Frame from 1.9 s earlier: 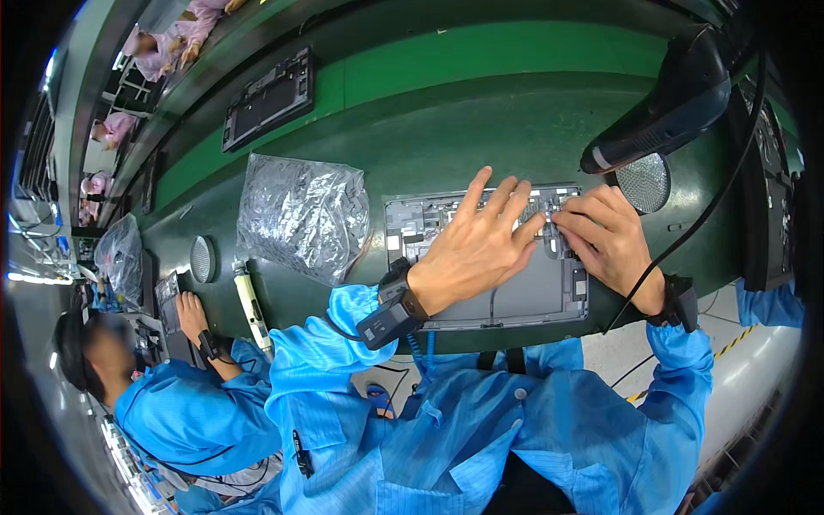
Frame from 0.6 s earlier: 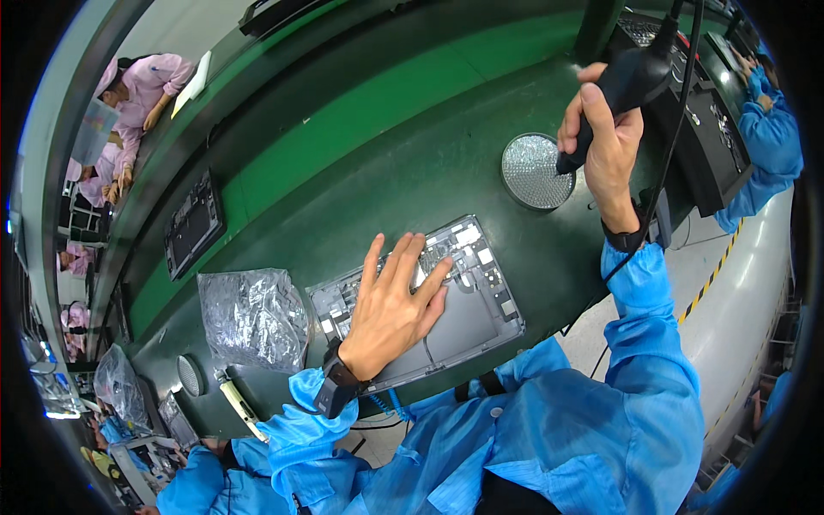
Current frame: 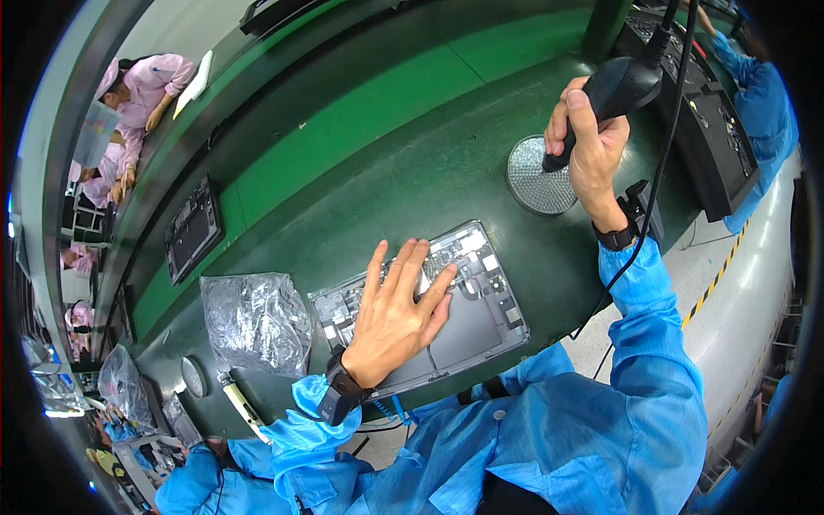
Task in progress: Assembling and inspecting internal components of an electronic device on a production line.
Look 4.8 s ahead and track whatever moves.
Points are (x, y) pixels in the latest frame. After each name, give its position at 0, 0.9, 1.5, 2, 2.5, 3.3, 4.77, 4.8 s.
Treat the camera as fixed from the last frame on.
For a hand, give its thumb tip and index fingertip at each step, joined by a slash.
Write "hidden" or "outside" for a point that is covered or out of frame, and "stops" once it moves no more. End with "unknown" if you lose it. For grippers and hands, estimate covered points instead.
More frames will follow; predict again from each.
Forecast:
black electric screwdriver: (603, 103) (635, 117) (646, 116) (518, 178) (515, 178) (513, 185) (640, 119) (640, 119)
right hand: (568, 90)/(563, 93) (606, 99)/(599, 106) (622, 94)/(611, 90) (440, 199)/(441, 198) (439, 200)/(439, 194) (434, 205)/(436, 200) (609, 101)/(602, 105) (610, 101)/(603, 105)

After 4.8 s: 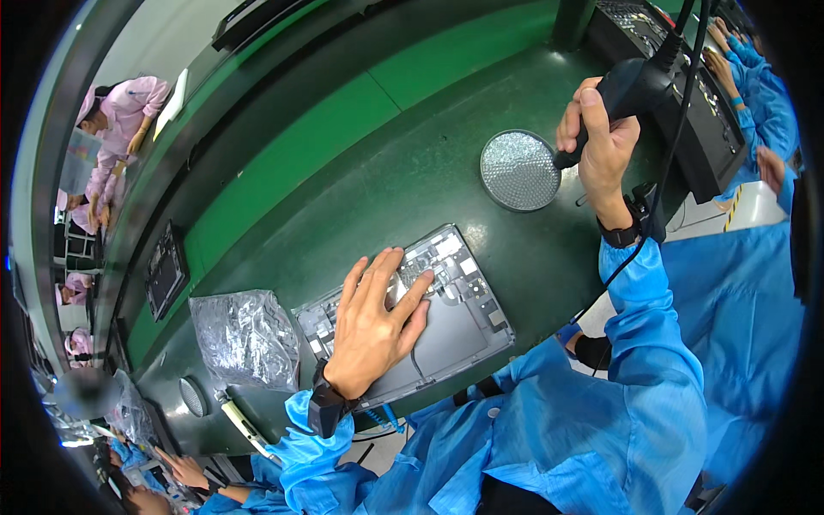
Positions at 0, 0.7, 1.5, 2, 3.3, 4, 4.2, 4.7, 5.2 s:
black electric screwdriver: (617, 103) (616, 108) (509, 186) (512, 190) (490, 195) (484, 202) stops
left hand: (418, 305)/(429, 275) (425, 305)/(433, 275) (440, 275)/(439, 263) (448, 282)/(440, 268) (443, 277)/(445, 266) (446, 273)/(447, 264) stops
right hand: (582, 88)/(575, 93) (591, 90)/(581, 89) (449, 191)/(449, 180) (489, 196)/(472, 169) (433, 211)/(436, 194) (434, 214)/(436, 195) (433, 216)/(435, 197) (428, 226)/(431, 202) (426, 213)/(430, 198)

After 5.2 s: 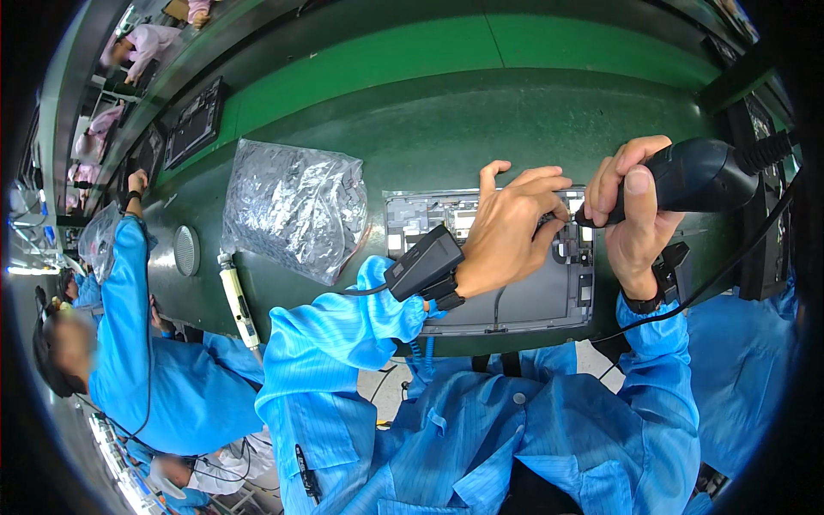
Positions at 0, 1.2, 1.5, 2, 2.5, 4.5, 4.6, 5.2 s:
black electric screwdriver: (669, 182) (692, 180) (703, 129) stops
left hand: (555, 226)/(558, 223) (552, 224)/(554, 215) (485, 174)/(486, 161) (502, 178)/(503, 172) (528, 197)/(523, 182) (494, 223)/(498, 197) (495, 222)/(499, 197) (497, 220)/(505, 199)
right hand: (629, 162)/(623, 153) (651, 168)/(640, 129) (677, 89)/(697, 63) (516, 200)/(511, 170) (532, 180)/(532, 169) (529, 190)/(529, 183) (530, 188)/(530, 182) (528, 182)/(527, 179)

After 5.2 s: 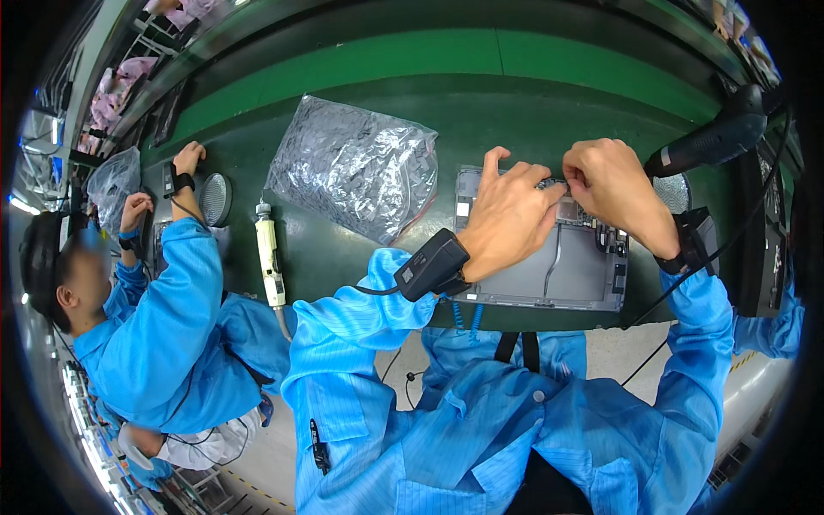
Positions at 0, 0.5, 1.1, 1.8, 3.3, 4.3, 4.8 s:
black tweezers: hidden hidden hidden hidden (597, 160) (589, 177) (632, 203)
left hand: (550, 209)/(558, 192) (544, 212)/(559, 191) (543, 223)/(557, 191) stops
right hand: (579, 180)/(579, 178) (577, 181)/(577, 175) (567, 179)/(568, 175) (688, 244)/(686, 241) (573, 174)/(577, 167) (574, 182)/(574, 178) (629, 226)/(635, 214)

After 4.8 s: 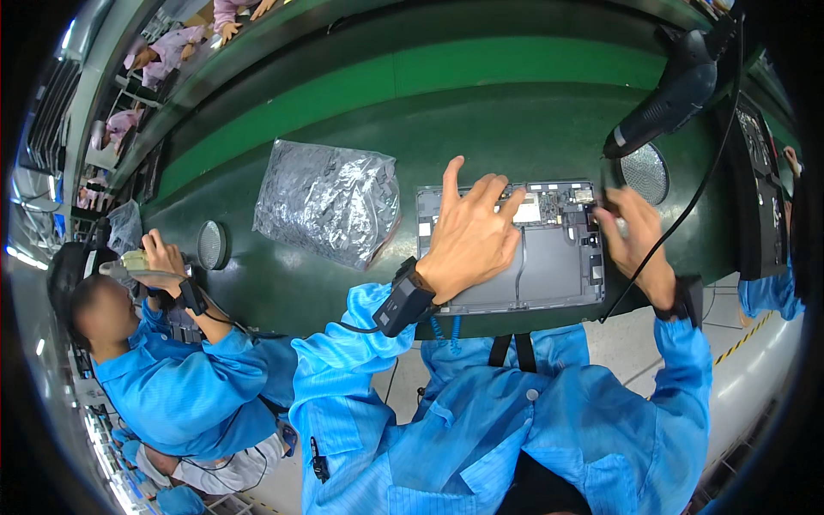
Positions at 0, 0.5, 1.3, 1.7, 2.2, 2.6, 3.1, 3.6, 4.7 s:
black tweezers: (601, 189) (658, 227) stops
left hand: (506, 224)/(523, 193) (500, 219)/(520, 192) (503, 217)/(522, 195) (505, 218)/(525, 195) (510, 216)/(527, 191) (507, 216)/(525, 191) (498, 207)/(521, 187) (499, 215)/(527, 193) (500, 215)/(527, 194)
right hand: (604, 213)/(607, 200) (550, 209)/(550, 192) (545, 191)/(546, 185) (546, 189)/(546, 178) (546, 190)/(548, 181) (547, 198)/(548, 191) (549, 206)/(545, 193) stops

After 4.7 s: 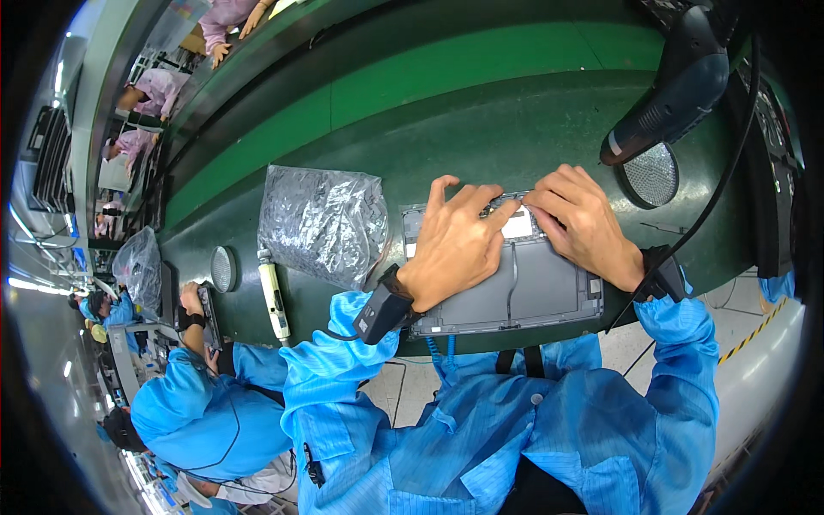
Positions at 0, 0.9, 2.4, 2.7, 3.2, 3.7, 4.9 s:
left hand: (490, 228)/(516, 203) (486, 236)/(516, 207) (494, 228)/(515, 203) (494, 227)/(514, 203) (494, 226)/(514, 201) (496, 225)/(514, 201) (399, 278)/(392, 249)
right hand: (538, 214)/(533, 202) (539, 216)/(534, 203) (553, 216)/(540, 200) (563, 200)/(549, 188) (561, 216)/(546, 201) (561, 218)/(540, 201) (594, 266)/(603, 240)

